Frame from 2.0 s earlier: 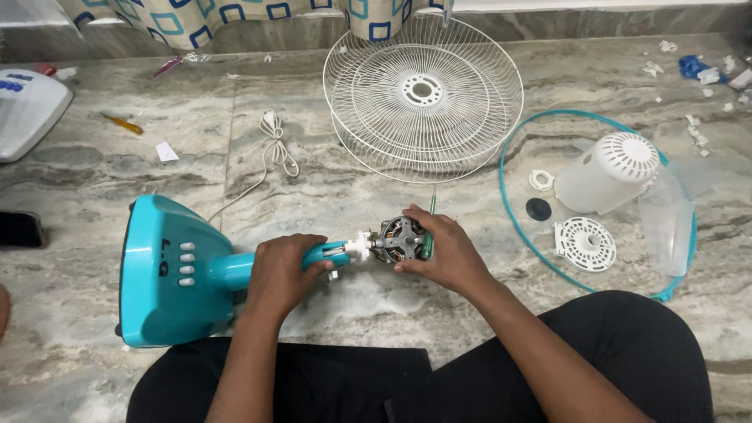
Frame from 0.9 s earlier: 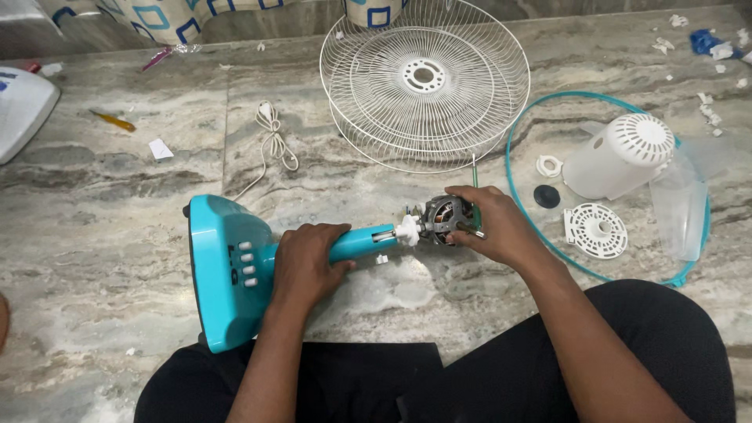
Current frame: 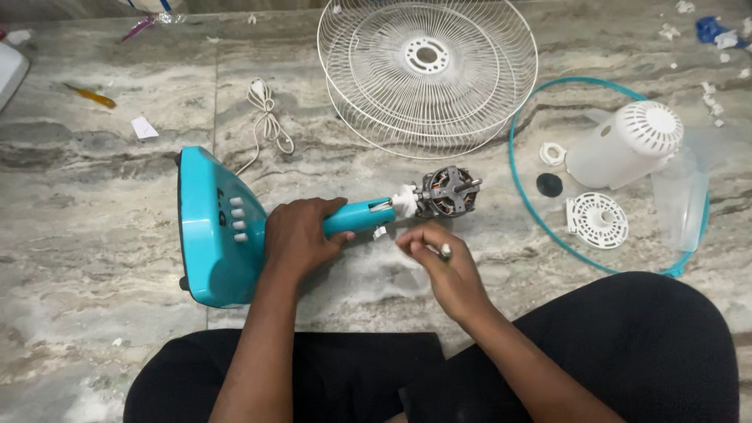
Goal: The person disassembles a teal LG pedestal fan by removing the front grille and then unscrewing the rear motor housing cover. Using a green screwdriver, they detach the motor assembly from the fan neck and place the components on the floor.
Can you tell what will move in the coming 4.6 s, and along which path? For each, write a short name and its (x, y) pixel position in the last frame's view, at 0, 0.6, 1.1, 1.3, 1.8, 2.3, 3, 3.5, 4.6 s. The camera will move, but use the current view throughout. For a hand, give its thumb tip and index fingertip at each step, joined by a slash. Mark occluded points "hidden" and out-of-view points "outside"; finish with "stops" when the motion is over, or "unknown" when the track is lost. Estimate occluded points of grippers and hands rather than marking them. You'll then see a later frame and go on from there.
green screwdriver: (441, 251) (398, 266) (388, 261) (387, 260) (387, 260) (387, 259) (391, 255) (400, 239) (381, 264)
right hand: (421, 235)/(403, 242) (391, 222)/(366, 249) (388, 220)/(378, 239) (389, 218)/(379, 238) (388, 219)/(363, 239) (389, 218)/(380, 238) (382, 219)/(377, 237) (371, 226)/(370, 239) (387, 223)/(371, 243)

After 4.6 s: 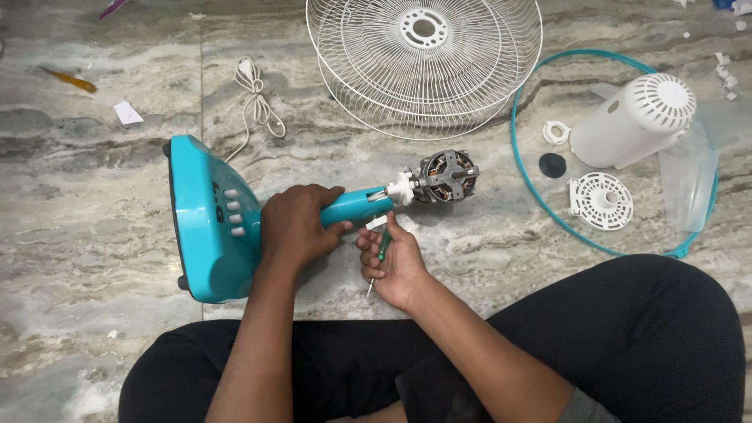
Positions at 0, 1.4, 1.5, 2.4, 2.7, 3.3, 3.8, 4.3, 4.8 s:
green screwdriver: (381, 255) (383, 258) (379, 257) (384, 257) (381, 256) (389, 241) (386, 257) (387, 254) (399, 256)
right hand: (386, 213)/(370, 234) (394, 216)/(365, 236) (391, 216)/(361, 237) (394, 218)/(364, 238) (391, 216)/(363, 239) (367, 227)/(371, 233) (392, 218)/(377, 235) (394, 221)/(376, 235) (406, 217)/(393, 231)

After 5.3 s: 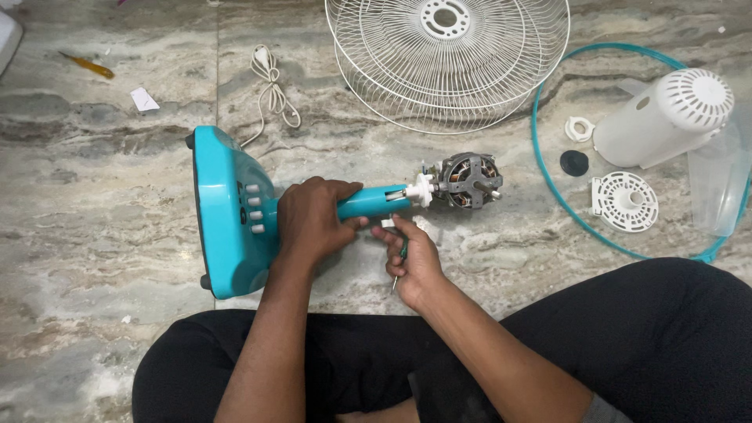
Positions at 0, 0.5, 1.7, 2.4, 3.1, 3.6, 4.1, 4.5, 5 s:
green screwdriver: (402, 254) (402, 252) (403, 245) (402, 247) (403, 247) (402, 250) (414, 232) stops
left hand: (364, 225)/(359, 188) (364, 224)/(360, 187) (363, 223)/(359, 186) (362, 223)/(357, 186) (362, 222)/(357, 186) (362, 223)/(358, 186) (362, 224)/(357, 186) (357, 222)/(359, 185) (383, 221)/(383, 193)
right hand: (398, 217)/(390, 226) (407, 215)/(395, 227) (412, 211)/(394, 228) (409, 210)/(392, 226) (393, 212)/(399, 221) (408, 209)/(395, 220) (384, 226)/(400, 216) (384, 218)/(387, 225) (385, 227)/(384, 227)

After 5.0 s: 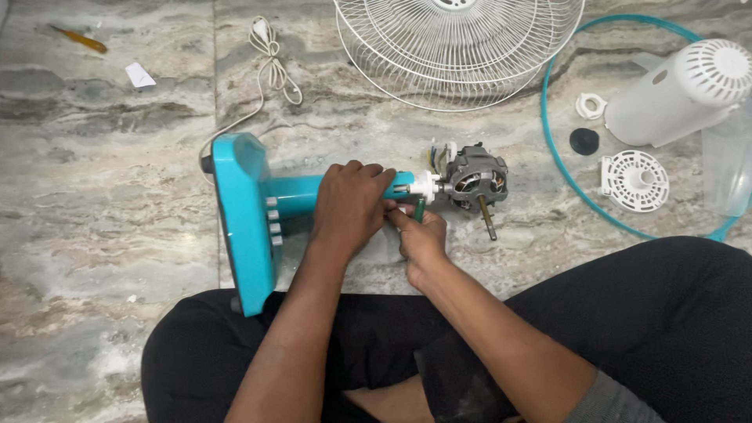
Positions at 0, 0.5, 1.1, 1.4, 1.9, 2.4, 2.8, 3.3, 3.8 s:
teal fan body with motor: (291, 195) (289, 193) (292, 191) (293, 192) (288, 192) (289, 192) (287, 191) (290, 181) (290, 175)
green screwdriver: (419, 211) (409, 229) (570, 155) (585, 120) (643, 83) (606, 128) (594, 137) (483, 163) (492, 152)
white plastic knob screw: (397, 209) (395, 226) (476, 174) (522, 145) (606, 91) (597, 119) (591, 139) (583, 164) (583, 164)
right hand: (392, 211)/(391, 211) (386, 233)/(388, 239) (534, 179)/(530, 170) (546, 141)/(545, 134) (616, 102)/(609, 100) (585, 159)/(605, 151) (565, 168)/(606, 149) (446, 189)/(486, 153) (454, 185)/(480, 167)

